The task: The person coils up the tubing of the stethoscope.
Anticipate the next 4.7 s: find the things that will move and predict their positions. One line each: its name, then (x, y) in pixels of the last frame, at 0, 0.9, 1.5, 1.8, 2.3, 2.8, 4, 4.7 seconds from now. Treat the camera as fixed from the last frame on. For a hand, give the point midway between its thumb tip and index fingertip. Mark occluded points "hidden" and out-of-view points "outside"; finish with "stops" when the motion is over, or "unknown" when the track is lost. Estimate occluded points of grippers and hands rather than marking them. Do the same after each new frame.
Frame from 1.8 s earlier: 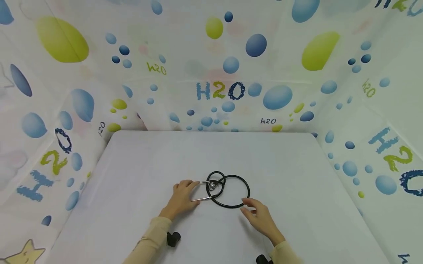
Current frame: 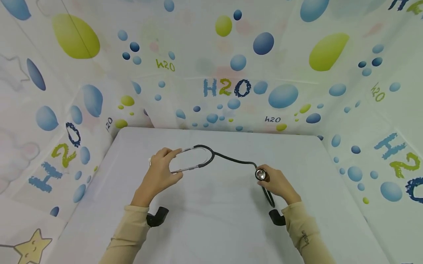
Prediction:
black and silver stethoscope: (217, 155) (222, 166) (222, 170) (226, 172) (222, 168) (222, 174) (229, 186) (229, 196)
left hand: (176, 161) (183, 172) (185, 175) (188, 174) (190, 173) (194, 175) (207, 182) (212, 189)
right hand: (254, 173) (231, 202) (231, 172) (226, 177) (222, 180) (220, 192) (214, 191) (220, 181)

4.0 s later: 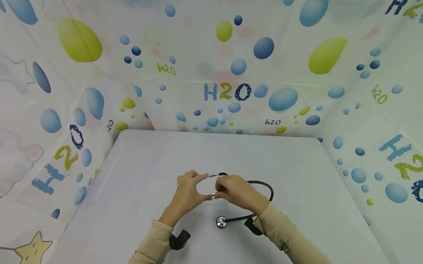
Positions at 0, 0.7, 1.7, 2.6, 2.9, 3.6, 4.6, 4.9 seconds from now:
black and silver stethoscope: (226, 191) (226, 201) (228, 198) (227, 200) (226, 199) (226, 195) (216, 184) (216, 186)
left hand: (205, 186) (209, 194) (211, 193) (213, 197) (212, 194) (211, 193) (200, 181) (201, 183)
right hand: (211, 195) (217, 185) (220, 178) (217, 180) (217, 181) (220, 179) (216, 198) (217, 200)

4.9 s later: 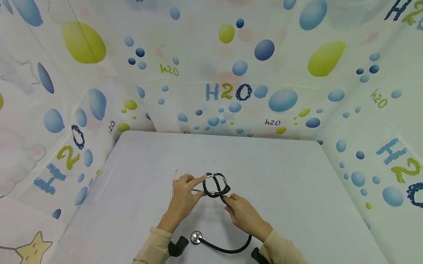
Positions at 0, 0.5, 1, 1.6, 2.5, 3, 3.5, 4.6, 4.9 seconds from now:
black and silver stethoscope: (216, 188) (217, 189) (217, 190) (218, 191) (222, 198) (218, 195) (225, 200) (216, 184) (214, 185)
left hand: (202, 185) (201, 186) (201, 187) (204, 191) (210, 196) (204, 194) (212, 198) (201, 184) (199, 184)
right hand: (217, 203) (218, 203) (220, 206) (224, 208) (222, 195) (225, 188) (215, 187) (217, 193) (213, 198)

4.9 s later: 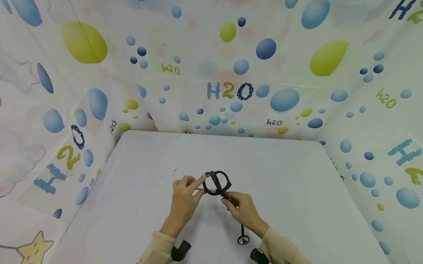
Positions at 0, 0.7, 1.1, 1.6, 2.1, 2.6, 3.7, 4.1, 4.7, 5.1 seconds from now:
black and silver stethoscope: (216, 185) (211, 185) (221, 200) (222, 202) (222, 202) (224, 193) (223, 196) (222, 197) (222, 197) (222, 200)
left hand: (201, 184) (197, 184) (208, 198) (209, 200) (210, 200) (211, 191) (211, 194) (211, 194) (207, 193) (207, 197)
right hand: (215, 198) (215, 209) (221, 200) (225, 193) (220, 191) (223, 178) (221, 187) (222, 191) (220, 197) (217, 202)

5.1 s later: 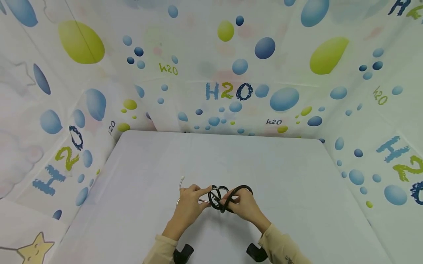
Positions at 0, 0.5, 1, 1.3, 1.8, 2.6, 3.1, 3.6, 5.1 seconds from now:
black and silver stethoscope: (221, 199) (220, 199) (221, 200) (220, 199) (220, 201) (219, 193) (222, 197) (213, 203) (220, 185)
left hand: (207, 196) (204, 197) (205, 199) (204, 198) (204, 199) (205, 192) (206, 195) (195, 196) (202, 191)
right hand: (216, 201) (217, 210) (221, 201) (223, 198) (223, 200) (223, 200) (236, 204) (249, 197) (235, 178)

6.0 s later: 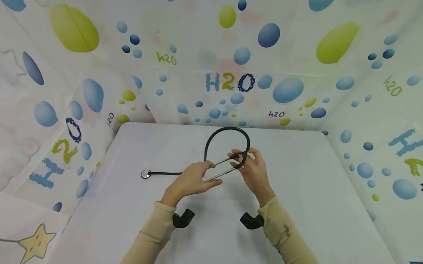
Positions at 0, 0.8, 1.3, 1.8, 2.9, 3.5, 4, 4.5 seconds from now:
black and silver stethoscope: (225, 160) (216, 158) (215, 164) (215, 166) (225, 187) (225, 179) (224, 179) (218, 180)
left hand: (213, 174) (197, 166) (199, 173) (200, 178) (213, 188) (214, 178) (215, 177) (205, 177)
right hand: (240, 153) (242, 169) (226, 170) (224, 181) (219, 182) (216, 176) (219, 191) (222, 191)

